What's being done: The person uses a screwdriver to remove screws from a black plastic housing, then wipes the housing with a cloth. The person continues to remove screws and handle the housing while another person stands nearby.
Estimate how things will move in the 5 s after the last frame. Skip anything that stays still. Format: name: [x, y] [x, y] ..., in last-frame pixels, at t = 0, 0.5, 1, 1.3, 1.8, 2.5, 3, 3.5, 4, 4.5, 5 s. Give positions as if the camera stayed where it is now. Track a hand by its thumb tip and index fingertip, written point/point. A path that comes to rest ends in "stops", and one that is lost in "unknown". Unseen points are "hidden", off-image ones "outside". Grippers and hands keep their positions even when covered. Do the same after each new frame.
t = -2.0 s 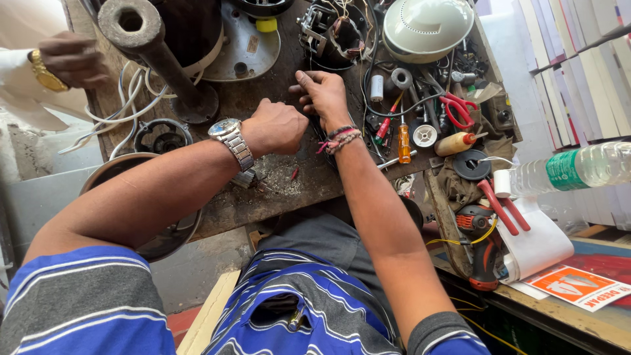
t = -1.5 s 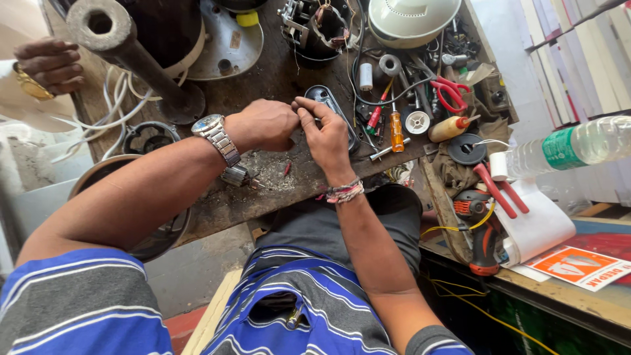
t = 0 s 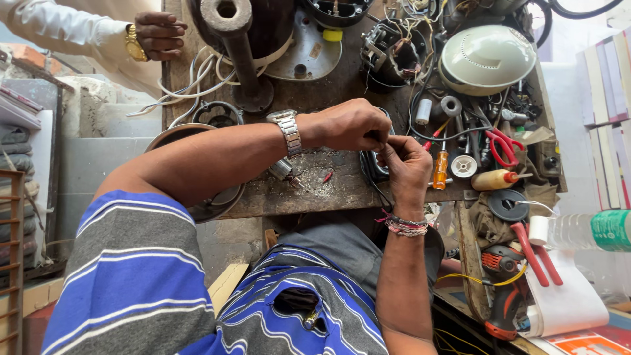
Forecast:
small metal screw: [383, 144] [372, 129] [363, 134] [361, 132] [364, 133] [362, 131] [360, 129] hidden hidden hidden hidden
left hand: [376, 150]/[378, 141] [321, 169]/[342, 154] [317, 174]/[342, 157] [317, 171]/[340, 153] [316, 170]/[338, 152] [320, 167]/[334, 152] [318, 167]/[335, 154] [322, 165]/[335, 154] [347, 154]/[360, 155] [355, 157]/[355, 151] [378, 143]/[345, 143]
right hand: [381, 140]/[382, 137] [376, 133]/[376, 127] [365, 139]/[367, 132] [365, 137]/[366, 131] [365, 138]/[367, 132] [363, 137]/[365, 131] [361, 136]/[364, 130] [360, 137]/[362, 132] [362, 139]/[362, 132] stops

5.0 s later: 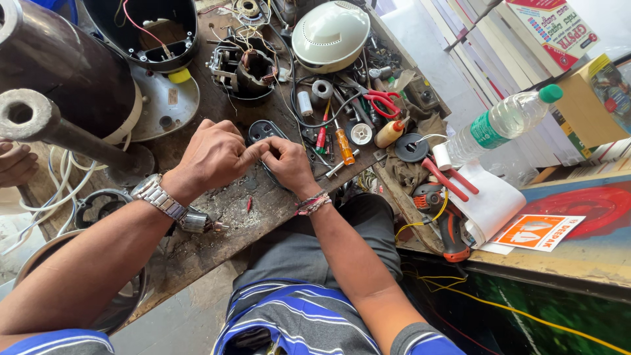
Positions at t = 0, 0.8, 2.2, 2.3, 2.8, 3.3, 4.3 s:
left hand: [266, 152]/[239, 166] [253, 142]/[240, 156] [245, 138]/[234, 155] [249, 133]/[240, 143] [227, 136]/[232, 139] [228, 143]/[231, 145] [224, 121]/[227, 136]

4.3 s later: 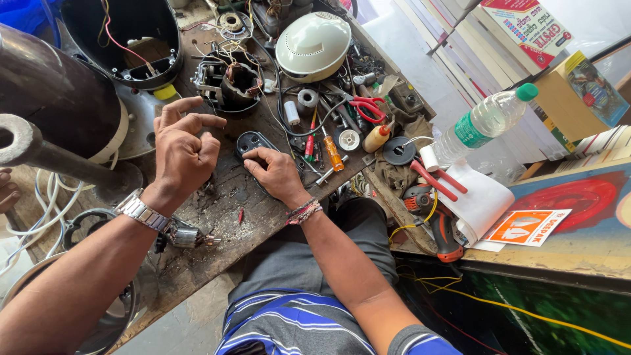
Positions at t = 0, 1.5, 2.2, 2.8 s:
left hand: [209, 135]/[213, 149] [237, 133]/[222, 133] stops

